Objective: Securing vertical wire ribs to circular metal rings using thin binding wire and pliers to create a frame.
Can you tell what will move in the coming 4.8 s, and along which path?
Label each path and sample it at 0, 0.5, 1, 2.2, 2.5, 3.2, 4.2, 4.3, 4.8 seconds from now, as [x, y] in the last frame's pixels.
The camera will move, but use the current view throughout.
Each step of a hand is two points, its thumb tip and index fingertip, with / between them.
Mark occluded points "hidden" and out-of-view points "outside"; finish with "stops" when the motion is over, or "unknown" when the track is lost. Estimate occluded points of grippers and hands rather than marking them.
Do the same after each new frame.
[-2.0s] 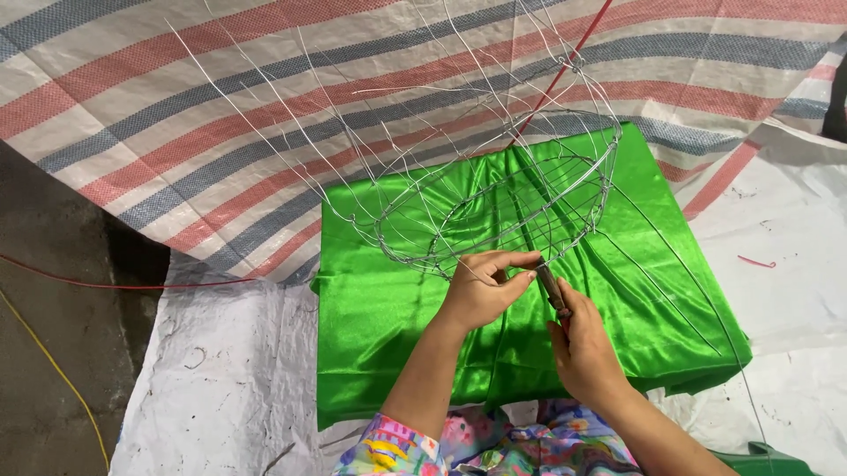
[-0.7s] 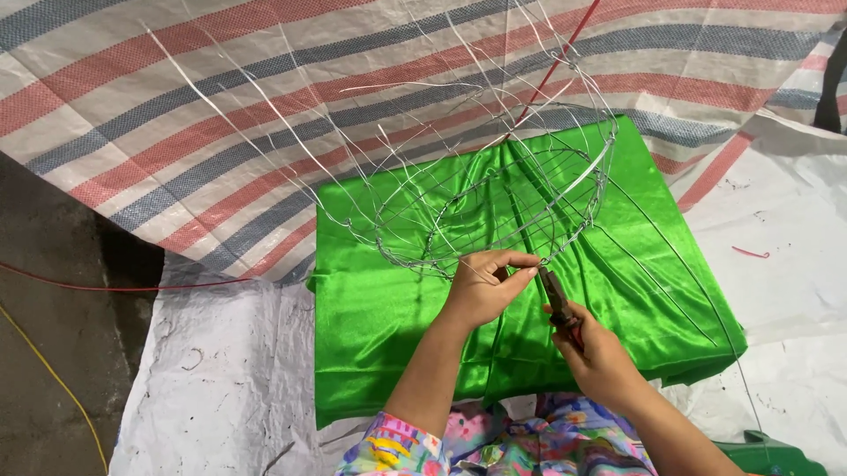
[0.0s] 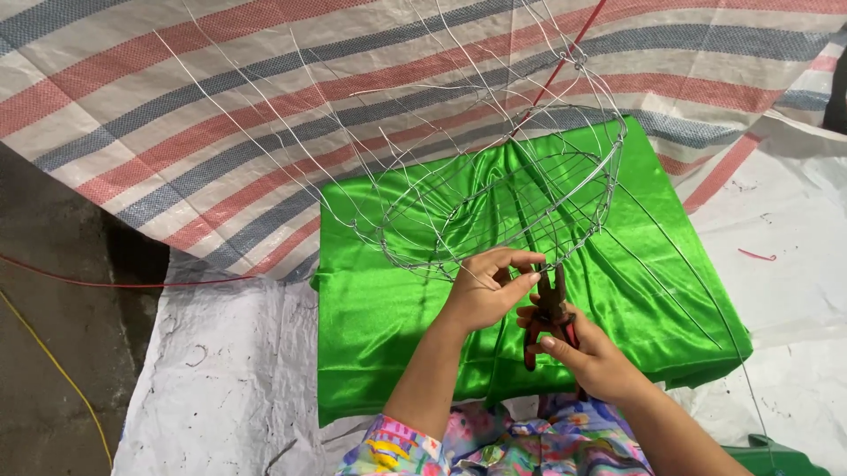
round wire basket frame: [496, 189] [495, 190] [494, 188] [505, 189] [506, 189] [512, 192] [514, 204] stops
red and black pliers: [552, 317] [550, 318] [554, 314] [574, 315] [575, 318] [580, 322] [608, 323] [618, 329] [646, 331]
left hand: [535, 276]/[542, 260] [536, 275]/[541, 260] [537, 274]/[542, 261] [548, 281]/[557, 263] [547, 284]/[556, 261] [557, 285]/[565, 264] [568, 295]/[580, 273] [571, 299]/[583, 277] [568, 290]/[578, 272]
right hand: [545, 339]/[532, 303] [541, 338]/[529, 302] [541, 331]/[530, 306] [565, 337]/[564, 317] [563, 342]/[559, 314] [568, 340]/[565, 326] [595, 342]/[601, 332] [609, 349]/[615, 337] [629, 351]/[650, 352]

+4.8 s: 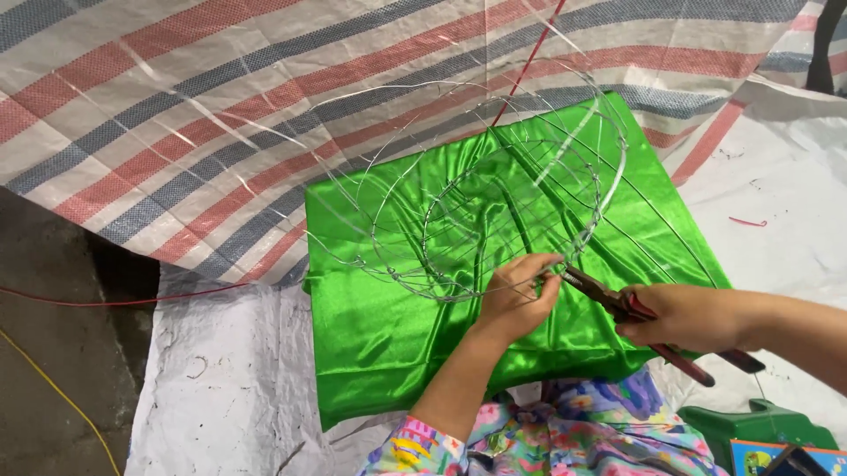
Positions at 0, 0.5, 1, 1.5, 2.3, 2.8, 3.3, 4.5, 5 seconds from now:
round wire basket frame: [492, 196] [434, 175] [416, 167] [421, 169] [486, 191] [517, 204] [458, 179] [457, 170] [459, 172]
red and black pliers: [635, 312] [546, 280] [499, 243] [504, 245] [618, 295] [666, 292] [576, 287] [529, 259] [533, 262]
left hand: [555, 277]/[564, 258] [489, 251]/[479, 238] [465, 249]/[452, 247] [465, 251]/[452, 246] [548, 284]/[538, 292] [572, 298]/[568, 305] [508, 255]/[506, 249] [500, 256]/[495, 251] [498, 260]/[493, 254]
right hand: [619, 333]/[640, 332] [529, 299]/[519, 260] [486, 259]/[475, 224] [491, 254]/[484, 228] [612, 319]/[628, 315] [672, 318]/[677, 318] [557, 313]/[558, 268] [511, 269]/[509, 234] [513, 270]/[509, 238]

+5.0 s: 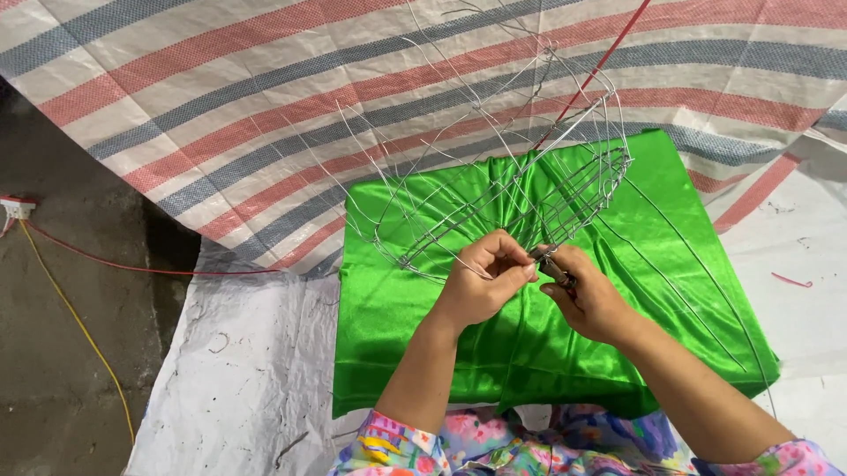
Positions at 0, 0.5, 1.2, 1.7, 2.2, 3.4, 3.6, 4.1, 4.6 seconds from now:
round wire basket frame: [506, 182] [507, 184] [509, 189] [520, 199] [581, 226] [526, 196] [527, 195] [544, 207] [587, 240]
red and black pliers: [564, 280] [564, 281] [571, 299] [615, 315] [723, 362] [620, 307] [622, 303] [652, 319] [739, 374]
left hand: [532, 270]/[528, 264] [532, 275]/[528, 269] [536, 281]/[534, 278] [572, 291]/[568, 294] [627, 327]/[626, 330] [564, 286]/[561, 285] [564, 289]/[558, 288] [592, 300]/[585, 307] [625, 339]/[628, 340]
right hand: [543, 286]/[543, 254] [545, 287]/[545, 262] [559, 312]/[556, 281] [605, 332]/[605, 324] [715, 385]/[737, 385] [606, 325]/[606, 286] [615, 319]/[608, 281] [645, 336]/[651, 313] [734, 402]/[754, 399]

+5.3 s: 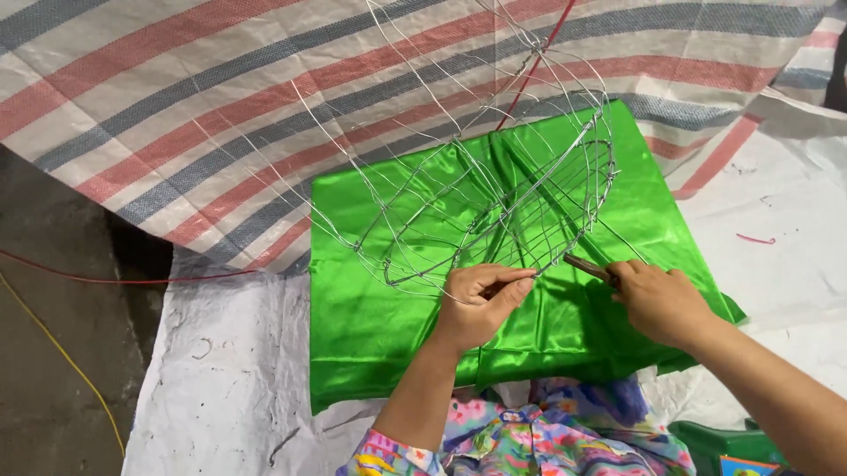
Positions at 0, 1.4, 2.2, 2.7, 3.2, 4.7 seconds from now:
round wire basket frame: [496, 185] [531, 230] [529, 259] [480, 256] [420, 250] [426, 249]
red and black pliers: [611, 278] [602, 295] stops
left hand: [530, 284]/[535, 273] [555, 347]/[566, 303] [383, 284]/[401, 240] [336, 293]/[336, 240] [301, 331]/[292, 272] [296, 299]/[299, 264]
right hand: [616, 293]/[611, 273] [682, 216]/[684, 175] [663, 271]/[676, 259] [596, 261]/[614, 216] [536, 246]/[544, 211] [544, 235]/[559, 200]

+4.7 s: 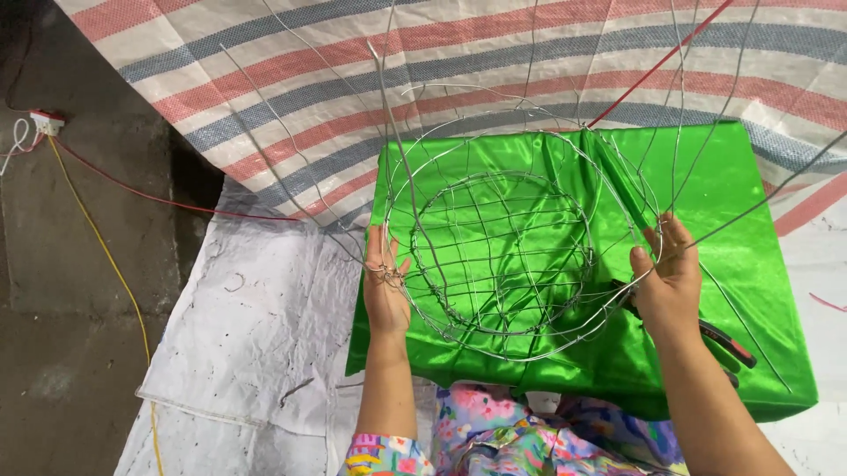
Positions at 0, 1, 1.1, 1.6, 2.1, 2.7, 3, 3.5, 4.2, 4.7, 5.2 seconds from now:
left hand: [371, 263]/[372, 227] [370, 292]/[371, 263] [388, 315]/[375, 273] [417, 320]/[382, 291] [520, 373]/[437, 309] [486, 335]/[406, 288] [482, 335]/[406, 288] [478, 336]/[390, 287] [414, 340]/[387, 300] [377, 264]/[368, 237] [371, 255]/[373, 240]
right hand: [639, 254]/[666, 221] [657, 257]/[664, 250] [667, 260]/[658, 265] [652, 272]/[667, 271] [608, 323]/[638, 287] [606, 311]/[623, 293] [621, 298]/[620, 287] [616, 299]/[612, 272] [640, 274]/[648, 267] [640, 276]/[644, 271] [634, 279]/[635, 275]

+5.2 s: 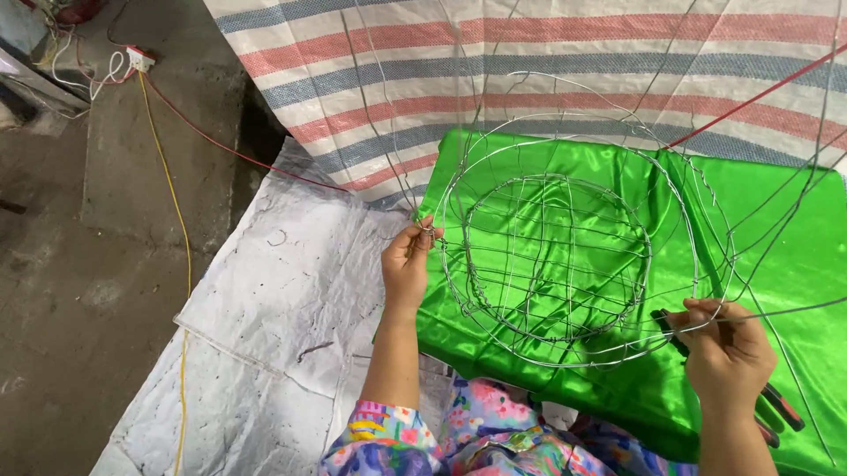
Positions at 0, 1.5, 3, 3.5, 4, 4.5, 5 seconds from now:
round wire basket frame: [569, 249] [564, 246] [563, 250] [566, 259] [597, 249] [598, 246] [597, 235]
left hand: [427, 234]/[431, 220] [460, 203]/[447, 162] [451, 224]/[445, 201] [447, 280]/[428, 225] [504, 260]/[469, 216] [446, 253]/[420, 195] [492, 246]/[467, 195]
right hand: [694, 312]/[696, 309] [693, 318]/[697, 308] [694, 310]/[702, 299] [681, 322]/[687, 298] [719, 309]/[724, 281] outside/[839, 246] [695, 133]/[683, 105]

